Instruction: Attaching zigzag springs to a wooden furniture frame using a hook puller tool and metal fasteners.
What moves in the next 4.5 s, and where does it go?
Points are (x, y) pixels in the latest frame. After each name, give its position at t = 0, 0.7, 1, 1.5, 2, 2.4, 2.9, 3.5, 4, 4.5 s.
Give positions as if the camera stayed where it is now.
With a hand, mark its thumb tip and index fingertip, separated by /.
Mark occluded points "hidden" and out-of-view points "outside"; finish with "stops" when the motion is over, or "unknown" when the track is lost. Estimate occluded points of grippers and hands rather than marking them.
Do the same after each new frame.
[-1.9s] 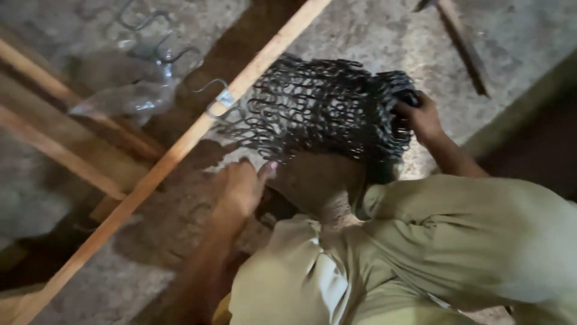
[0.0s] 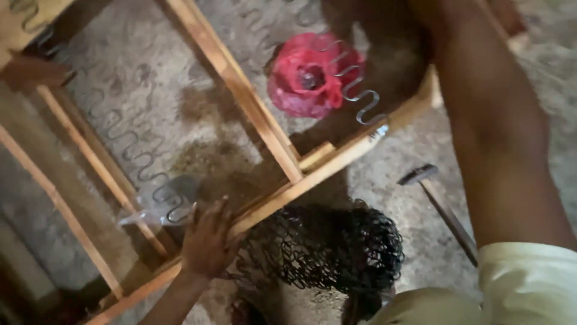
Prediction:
flat metal file: hidden hidden hidden (241, 222) (190, 267) (192, 265) (194, 269) (194, 280) (190, 269) (185, 268)
left hand: (243, 233)/(229, 204) (265, 223)/(251, 196) (261, 215)/(251, 195) (197, 279)/(194, 267) (182, 275)/(212, 254) (197, 268)/(224, 266) (200, 260)/(226, 258) (192, 270)/(216, 255) (188, 267)/(215, 266) (183, 270)/(213, 267)
right hand: (512, 86)/(516, 73) (371, 62)/(365, 57) unknown

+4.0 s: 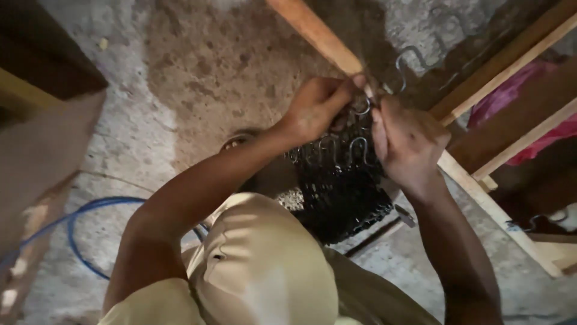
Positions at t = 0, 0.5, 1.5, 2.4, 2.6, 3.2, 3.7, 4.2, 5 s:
flat metal file: (372, 92) (373, 84) (378, 89) (381, 104) (378, 93) (374, 93) (379, 106) (377, 102) (374, 95)
right hand: (374, 111)/(380, 99) (378, 109)/(380, 91) (383, 113)/(383, 98) (385, 117)/(386, 99) (381, 111)/(384, 96) (380, 115)/(383, 102) (385, 130)/(387, 114) (380, 121)/(382, 113) (381, 124)/(383, 112)

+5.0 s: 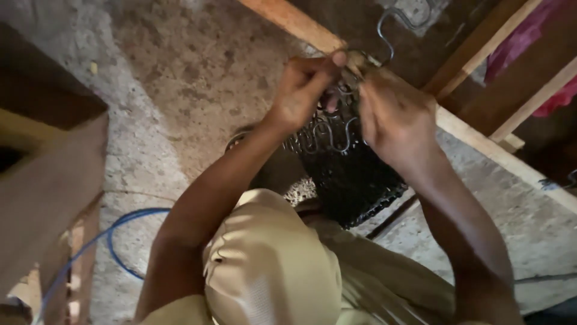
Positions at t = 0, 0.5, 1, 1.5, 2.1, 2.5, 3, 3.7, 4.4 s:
flat metal file: (354, 70) (407, 62) (343, 46) (350, 63) (343, 56) (350, 72) (335, 42) (349, 59) (355, 76)
right hand: (369, 100)/(368, 87) (403, 110)/(415, 92) (358, 85)/(362, 57) (366, 90)/(360, 74) (362, 89)/(353, 67) (364, 103)/(355, 79) (354, 81)/(344, 53) (362, 90)/(358, 64) (365, 103)/(360, 74)

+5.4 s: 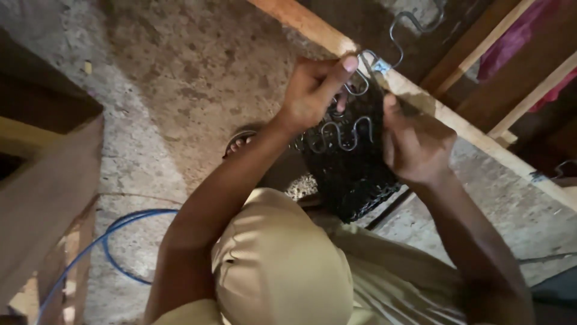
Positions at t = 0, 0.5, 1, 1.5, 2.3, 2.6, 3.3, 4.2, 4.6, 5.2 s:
flat metal file: (372, 79) (366, 63) (361, 41) (374, 73) (363, 37) (362, 42) (370, 77) (368, 63) (368, 72) (363, 60)
left hand: (351, 62)/(350, 92) (350, 63)/(349, 90) (352, 64)/(345, 91) (352, 64)/(344, 90) (355, 62)/(339, 87) (353, 63)/(341, 89) (348, 60)/(332, 89) (349, 63)/(336, 88) stops
right hand: (388, 111)/(385, 92) (378, 97)/(378, 71) (379, 97)/(379, 67) (383, 99)/(381, 73) (373, 86)/(374, 56) (373, 88)/(374, 59) (381, 93)/(384, 76) (377, 105)/(385, 97) (377, 93)/(389, 102) (375, 93)/(381, 97)

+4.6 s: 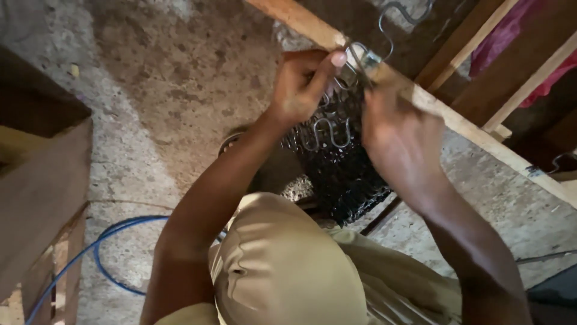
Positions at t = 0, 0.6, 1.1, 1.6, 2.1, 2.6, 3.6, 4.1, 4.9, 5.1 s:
flat metal file: (359, 65) (354, 53) (351, 59) (367, 82) (356, 54) (355, 69) (362, 75) (351, 55) (358, 61) (368, 91)
left hand: (337, 56)/(329, 84) (338, 56)/(330, 84) (336, 59)/(324, 85) (336, 58)/(318, 86) (338, 56)/(322, 81) (335, 64)/(316, 88) (339, 60)/(321, 85) stops
right hand: (368, 86)/(381, 95) (366, 86)/(373, 91) (367, 93)/(371, 96) (375, 100)/(380, 94) (370, 83)/(372, 77) (367, 96)/(376, 102) (372, 90)/(377, 97) (368, 91)/(376, 84) (371, 92)/(378, 99) (382, 104)/(383, 99)

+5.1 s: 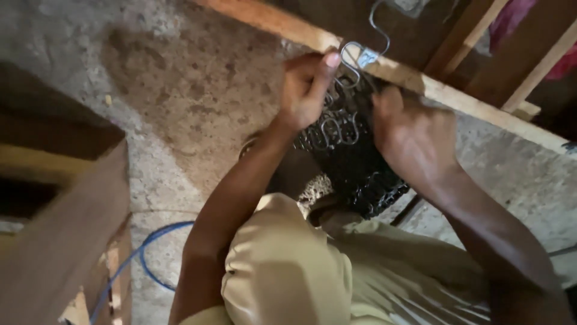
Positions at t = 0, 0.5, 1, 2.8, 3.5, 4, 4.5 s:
flat metal file: (367, 79) (360, 72) (346, 52) hidden hidden (401, 67) (387, 76)
right hand: (382, 90)/(383, 85) (370, 88)/(379, 97) (367, 86)/(368, 81) unknown

